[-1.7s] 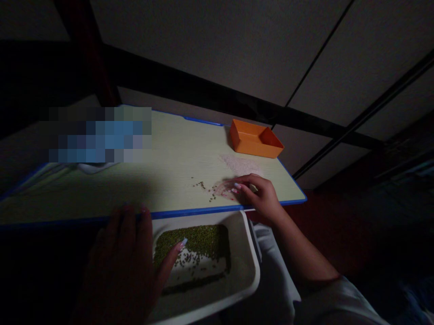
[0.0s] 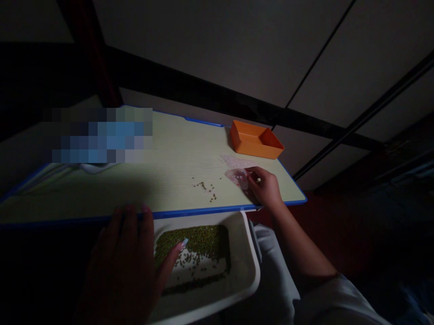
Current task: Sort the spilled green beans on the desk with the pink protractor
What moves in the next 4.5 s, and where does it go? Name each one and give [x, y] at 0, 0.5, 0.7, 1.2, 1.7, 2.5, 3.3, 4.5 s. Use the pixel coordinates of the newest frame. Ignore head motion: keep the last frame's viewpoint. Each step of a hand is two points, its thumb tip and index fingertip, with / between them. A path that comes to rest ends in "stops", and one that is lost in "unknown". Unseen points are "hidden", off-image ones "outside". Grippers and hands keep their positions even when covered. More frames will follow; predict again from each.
pink transparent protractor: [237, 177] [222, 176] [220, 183] [227, 187] [229, 193] [226, 192] [224, 197] [219, 193]
right hand: [246, 175]/[244, 173] [235, 173]/[228, 170] [231, 177]/[223, 176] [238, 181]/[232, 179] [241, 187]/[234, 186] [238, 187]/[232, 185] [236, 190]/[229, 187] [233, 189]/[226, 186]

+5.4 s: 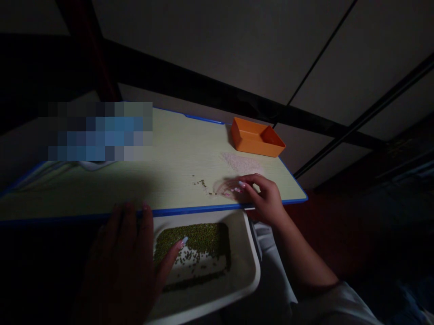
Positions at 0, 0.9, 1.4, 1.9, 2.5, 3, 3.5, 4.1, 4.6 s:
pink transparent protractor: [227, 188] [225, 196] [227, 190] [224, 188] [225, 193] [232, 184] [229, 187] [231, 180] [232, 173]
right hand: [243, 185]/[237, 183] [239, 192]/[232, 187] [243, 187]/[237, 184] [241, 185]/[236, 182] [238, 191]/[233, 189] [246, 183]/[241, 180] [241, 184]/[237, 183] [244, 178]/[239, 176] [243, 170]/[240, 167]

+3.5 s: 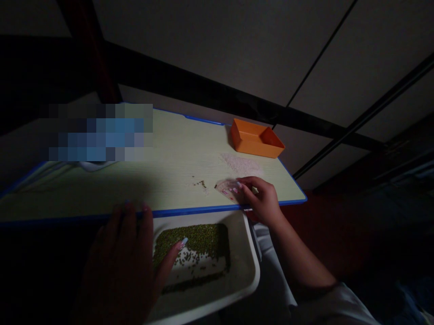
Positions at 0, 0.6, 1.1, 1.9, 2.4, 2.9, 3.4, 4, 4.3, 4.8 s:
pink transparent protractor: [229, 188] [231, 181] [231, 174] [219, 190] [219, 190] [222, 178] [220, 186] [218, 193] [217, 196] [209, 190]
right hand: [241, 185]/[236, 183] [243, 179]/[239, 176] [243, 171]/[239, 168] [231, 183]/[225, 182] [235, 184]/[228, 182] [234, 175]/[229, 172] [232, 180]/[225, 178] [232, 187]/[224, 186] [232, 189]/[225, 188] [222, 188]/[216, 186]

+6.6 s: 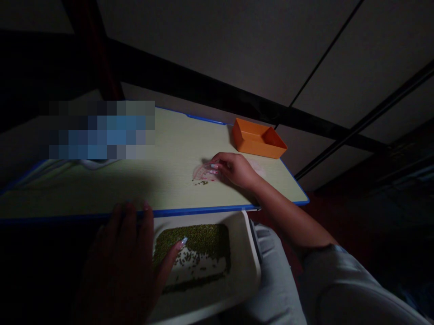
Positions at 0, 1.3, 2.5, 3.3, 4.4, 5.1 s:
pink transparent protractor: [204, 173] [223, 185] [219, 191] [218, 197] [222, 188] [213, 182]
loose green beans: [202, 182] [203, 193] stops
right hand: [214, 166]/[211, 167] [236, 180]/[230, 179] [230, 184]/[224, 184] [230, 188]/[224, 188] [235, 185]/[231, 183] [227, 178]/[221, 178]

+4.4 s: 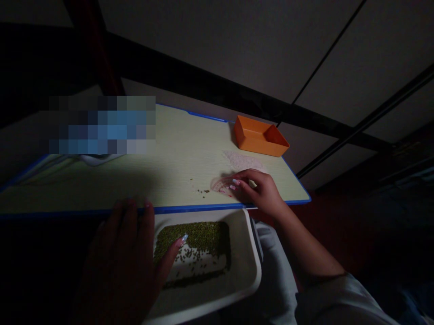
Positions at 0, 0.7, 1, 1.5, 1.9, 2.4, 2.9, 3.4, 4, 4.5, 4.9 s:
pink transparent protractor: [222, 185] [214, 180] [216, 186] [217, 193] [217, 193] [216, 192] [215, 184] [215, 193] [213, 189] stops
right hand: [236, 182]/[232, 181] [227, 176]/[222, 175] [230, 180]/[225, 179] [231, 185]/[224, 185] [230, 185]/[224, 185] [230, 186]/[224, 184] [229, 180]/[223, 178] [230, 186]/[223, 186] stops

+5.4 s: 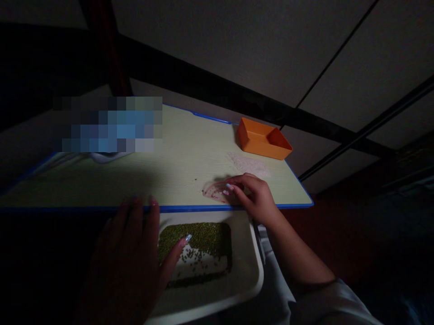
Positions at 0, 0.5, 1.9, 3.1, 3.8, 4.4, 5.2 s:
pink transparent protractor: [216, 190] [219, 186] [214, 188] [234, 175] [215, 177] [207, 185] [207, 193]
loose green beans: [203, 191] [203, 189] [201, 188] [200, 183] [200, 183] [198, 189] [199, 195]
right hand: [231, 187]/[225, 185] [233, 183]/[228, 181] [228, 185]/[224, 184] [245, 174]/[242, 172] [229, 174]/[224, 173] [221, 179]/[214, 178] [221, 187]/[214, 185]

